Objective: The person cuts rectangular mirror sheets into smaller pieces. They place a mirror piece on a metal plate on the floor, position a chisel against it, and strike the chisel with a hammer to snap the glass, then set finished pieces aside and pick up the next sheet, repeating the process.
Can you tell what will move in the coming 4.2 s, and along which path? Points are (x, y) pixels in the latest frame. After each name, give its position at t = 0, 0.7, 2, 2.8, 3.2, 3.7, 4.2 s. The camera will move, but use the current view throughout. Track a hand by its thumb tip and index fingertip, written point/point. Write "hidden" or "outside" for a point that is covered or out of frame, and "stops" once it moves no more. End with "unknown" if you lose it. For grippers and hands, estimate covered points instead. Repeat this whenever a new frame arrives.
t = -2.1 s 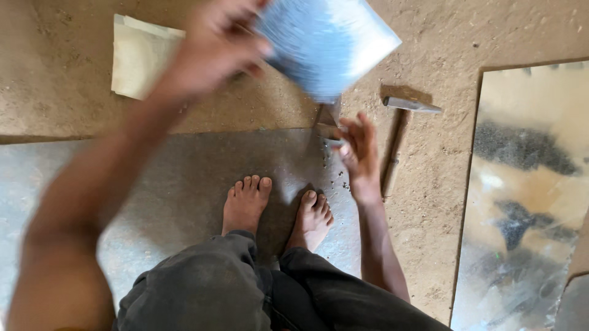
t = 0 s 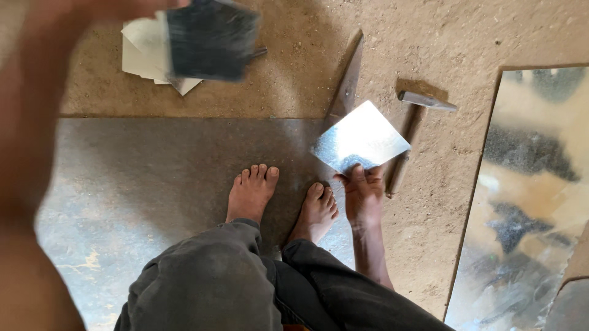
wooden-handled hammer: (411, 131) (411, 131) (411, 131) (417, 132) outside (446, 215) (416, 126)
short steel chisel: (256, 53) (256, 53) (349, 49) (360, 86) (360, 89) (362, 57) (348, 59)
bunch of shiny square sheets: (361, 143) (354, 105) (354, 63) (350, 61) (350, 61) (350, 61) (354, 64)
left hand: (173, 1)/outside (328, 91)/(335, 74) (353, 45)/(355, 47) (359, 94)/(365, 83) (355, 98)/(359, 88) (368, 60)/(370, 64) (331, 107)/(351, 47)
right hand: (357, 167)/(362, 160) (365, 112)/(368, 102) (369, 73)/(375, 53) (400, 160)/(415, 153) (469, 212)/(467, 197) (391, 168)/(385, 170) (340, 141)/(357, 128)

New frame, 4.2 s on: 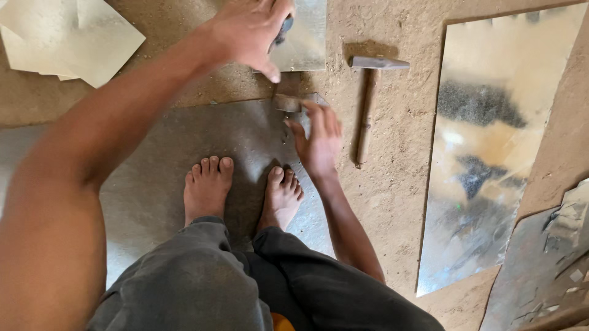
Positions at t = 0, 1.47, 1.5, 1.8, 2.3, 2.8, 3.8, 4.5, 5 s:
wooden-handled hammer: (368, 97) (368, 97) (368, 97) (368, 97) (563, 175) (546, 159) (342, 97) (345, 102) (345, 102)
short steel chisel: (283, 28) hidden hidden (297, 22) (299, 33) (301, 24) (284, 19) (217, 30) (163, 40)
bunch of shiny square sheets: (293, 33) (285, 25) (285, 25) (285, 21) (285, 21) (285, 21) (282, 27) outside outside
left hand: (278, 83)/(288, 14) (281, 47)/(270, 11) (282, 40)/(270, 9) (300, 27)/(305, 19) (300, 48)/(309, 33) (294, 34)/(298, 29) (263, 39)/(268, 35) outside outside
right hand: (294, 119)/(309, 104) (320, 46)/(318, 42) (320, 46)/(319, 42) (331, 62)/(331, 53) (447, 170)/(454, 154) (394, 225)/(390, 219) (342, 144)/(344, 144) (299, 140)/(302, 140) (331, 114)/(332, 105)

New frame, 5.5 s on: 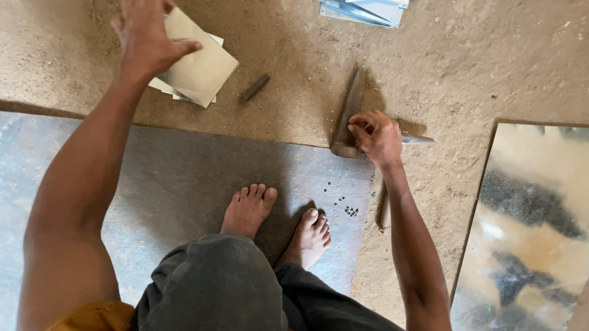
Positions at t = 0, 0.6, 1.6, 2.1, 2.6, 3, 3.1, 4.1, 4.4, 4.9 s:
wooden-handled hammer: (387, 175) (387, 175) (387, 175) (387, 175) (387, 175) (387, 175) (387, 175) (387, 175) (387, 175) (397, 169)
short steel chisel: (256, 86) (256, 86) (256, 86) (256, 86) (256, 86) (256, 86) (256, 86) (298, 84) (367, 98) (362, 121)
bunch of shiny square sheets: (193, 60) (198, 50) (321, 126) (344, 168) (328, 182) (321, 168) (319, 167) (348, 101) (349, 98) (351, 94)
left hand: (207, 55)/(173, 12) (217, 75)/(218, 35) (287, 106)/(292, 98) (308, 166)/(304, 121) (306, 175)/(315, 152) (295, 162)/(303, 135) (290, 161)/(302, 136) (308, 77)/(313, 79) (367, 103)/(380, 92) (362, 127)/(373, 119)
right hand: (352, 126)/(353, 119) (358, 132)/(357, 122) (404, 164)/(409, 169) (361, 175)/(364, 166) (335, 199)/(348, 181) (342, 182)/(342, 171) (341, 182)/(340, 169) (371, 105)/(387, 71) (371, 100)/(390, 68) (386, 201)/(403, 193)

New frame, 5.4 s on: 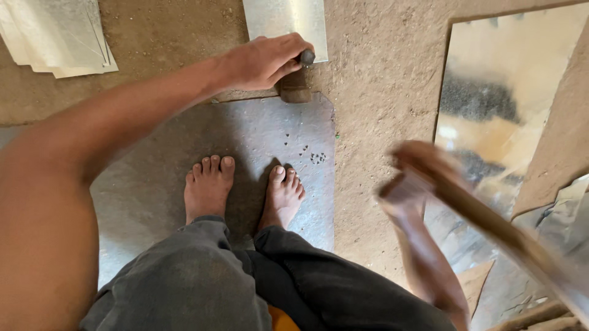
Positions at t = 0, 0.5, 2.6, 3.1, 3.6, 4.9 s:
wooden-handled hammer: (520, 248) (562, 300) (361, 92) (360, 109) hidden (357, 121)
short steel chisel: (306, 58) (306, 41) (281, 22) (277, 20) (309, 37) hidden
bunch of shiny square sheets: (285, 23) (285, 23) (315, 22) (297, 28) (291, 24) (290, 31)
left hand: (299, 67)/(310, 53) (311, 50)/(313, 42) (272, 63)/(275, 30) (278, 64)/(274, 25) (302, 48)/(313, 36) (296, 24)/(285, 28)
right hand: (402, 154)/(408, 143) (485, 201)/(498, 189) (315, 65)/(306, 58) (351, 147)/(355, 142) unknown

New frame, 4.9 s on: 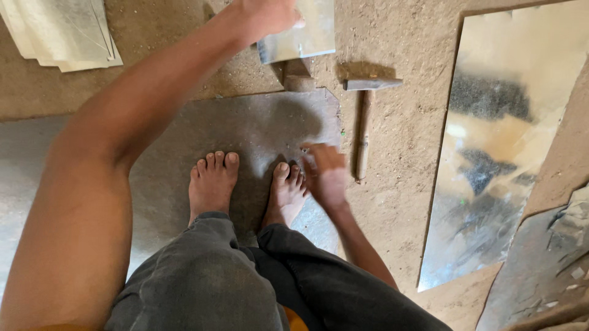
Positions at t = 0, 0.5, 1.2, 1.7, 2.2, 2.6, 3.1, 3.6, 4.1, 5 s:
bunch of shiny square sheets: (296, 25) outside outside hidden hidden hidden hidden hidden hidden hidden
bunch of small shiny sheets: hidden hidden (69, 14) (113, 46) (275, 117) (284, 124) (291, 109) (286, 121) (289, 152) hidden
left hand: (302, 18)/(291, 21) outside (89, 48)/outside (96, 42)/(107, 27) (262, 129)/(257, 88) (269, 120)/(274, 91) (260, 102)/(244, 62) (269, 116)/(282, 104) (271, 139)/(288, 136) unknown
right hand: (305, 157)/(308, 146) (289, 151)/(289, 144) (316, 52)/(310, 51) (328, 80)/(323, 65) (300, 146)/(295, 112) (295, 133)/(290, 116) (298, 133)/(294, 131) (280, 159)/(306, 130) (260, 207)/(328, 115) (370, 140)/(376, 143)

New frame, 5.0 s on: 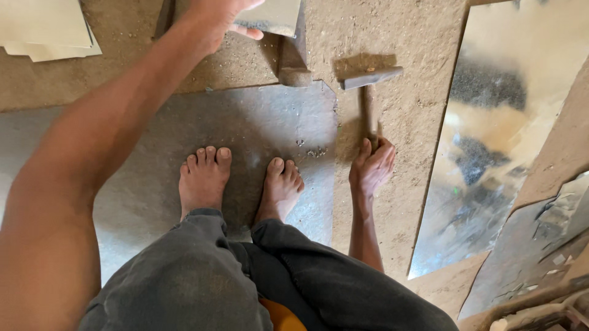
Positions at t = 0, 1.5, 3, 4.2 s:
wooden-handled hammer: (370, 108) (347, 79) (332, 60) (370, 93)
bunch of small shiny sheets: hidden (276, 0) outside (273, 25)
right hand: (367, 135)/(373, 137) (351, 119)/(355, 114) (346, 111)/(351, 112) (328, 133)/(332, 125)

